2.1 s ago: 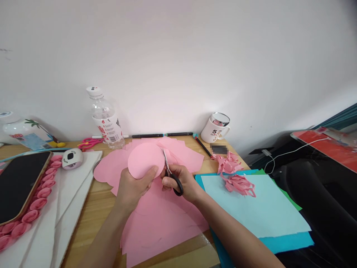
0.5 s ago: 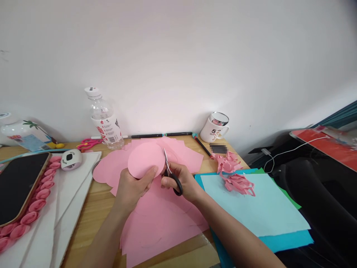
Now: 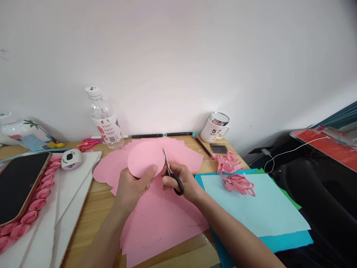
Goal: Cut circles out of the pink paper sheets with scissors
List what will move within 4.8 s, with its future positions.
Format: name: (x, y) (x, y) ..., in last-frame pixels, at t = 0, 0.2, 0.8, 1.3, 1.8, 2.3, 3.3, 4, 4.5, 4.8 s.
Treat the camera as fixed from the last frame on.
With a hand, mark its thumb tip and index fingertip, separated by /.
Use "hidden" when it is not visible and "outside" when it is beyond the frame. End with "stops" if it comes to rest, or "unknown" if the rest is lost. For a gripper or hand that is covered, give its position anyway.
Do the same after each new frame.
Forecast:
black-handled scissors: (171, 173) (170, 173) (171, 173) (177, 167) (196, 162) (212, 172) (194, 190) (174, 171) (204, 157) (192, 157)
pink paper circle: (146, 160) (145, 159) (145, 157) (125, 152) (101, 160) (103, 170) stops
pink paper sheet with traced circles: (185, 156) (185, 156) (185, 156) (185, 156) (158, 159) (168, 161) (142, 130) (93, 145) (151, 133) (151, 129)
left hand: (155, 169)/(141, 184) (154, 168)/(140, 184) (153, 165)/(142, 183) (139, 156)/(139, 174) (117, 153)/(116, 159) (139, 161)/(139, 159) (131, 163)/(133, 170) (133, 158)/(130, 173) (141, 159)/(140, 152) (132, 156)/(133, 157)
right hand: (158, 181)/(164, 179) (158, 181)/(164, 180) (159, 181)/(167, 182) (166, 170)/(170, 174) (184, 155)/(184, 166) (200, 160)/(195, 172) (177, 189)/(184, 183) (160, 173)/(165, 167) (194, 152)/(195, 150) (182, 155)/(184, 152)

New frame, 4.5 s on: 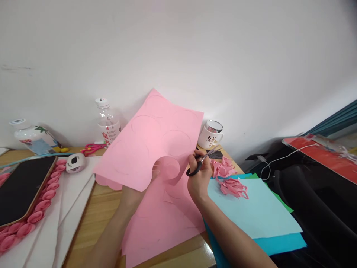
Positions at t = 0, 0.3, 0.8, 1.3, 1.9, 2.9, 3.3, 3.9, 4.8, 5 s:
black-handled scissors: (200, 161) (189, 161) (165, 187) (167, 180) (166, 179) (166, 182) (179, 174) (170, 176) stops
pink paper sheet with traced circles: (152, 139) (152, 135) (141, 145) (147, 150) (150, 155) (150, 153) (149, 154) (152, 150) (159, 157) (160, 157)
left hand: (143, 162)/(141, 156) (136, 159)/(135, 160) (140, 159)/(141, 155) (148, 165)/(146, 168) (156, 166)/(149, 157) (148, 162)/(147, 159) (145, 164)/(146, 157) (142, 161)/(142, 159) (156, 166)/(150, 158) (159, 167)/(153, 158)
right hand: (190, 156)/(191, 154) (180, 159)/(182, 157) (163, 202)/(159, 201) (163, 191)/(155, 184) (156, 193)/(157, 186) (158, 198)/(158, 189) (181, 174)/(162, 170) (167, 176)/(153, 166) (165, 178)/(164, 183) (165, 175)/(165, 183)

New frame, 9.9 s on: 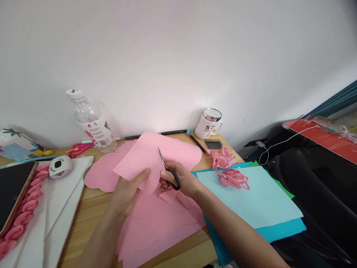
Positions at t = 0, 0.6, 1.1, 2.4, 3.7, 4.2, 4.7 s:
pink paper sheet with traced circles: (152, 153) (151, 154) (151, 152) (146, 151) (159, 145) stops
left hand: (153, 167)/(151, 162) (150, 166)/(146, 157) (148, 166)/(146, 161) (144, 166)/(135, 175) (147, 167)/(143, 168) stops
right hand: (158, 172)/(162, 178) (157, 174)/(164, 179) (156, 176)/(165, 180) (151, 178)/(157, 174) (155, 182)/(161, 175) (158, 181)/(159, 175) (155, 180)/(161, 176)

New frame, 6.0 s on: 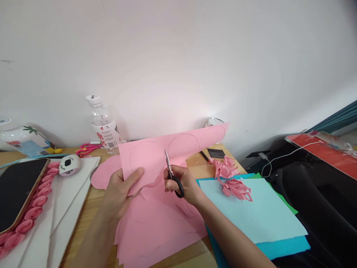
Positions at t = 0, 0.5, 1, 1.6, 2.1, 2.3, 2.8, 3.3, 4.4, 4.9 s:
black-handled scissors: (172, 175) (172, 175) (166, 186) (166, 182) (169, 182) (169, 181) (168, 181) (168, 181) (160, 189) (163, 187)
pink paper sheet with traced circles: (162, 151) (165, 150) (157, 154) (154, 161) (156, 161) (156, 161) (154, 161) (153, 160) (143, 167) hidden
left hand: (147, 169)/(139, 178) (134, 180)/(150, 168) (146, 171)/(148, 180) (151, 172)/(153, 183) (154, 173)/(146, 168) (153, 173)/(141, 164) (151, 173)/(144, 167) (151, 173)/(144, 170) (151, 172)/(146, 179) unknown
right hand: (164, 184)/(167, 182) (164, 183)/(166, 184) (153, 197)/(160, 196) (159, 195)/(158, 188) (162, 196)/(160, 185) (162, 194)/(161, 186) (162, 193)/(159, 186) (160, 191)/(160, 187) (147, 205)/(156, 197) (151, 210)/(155, 192)

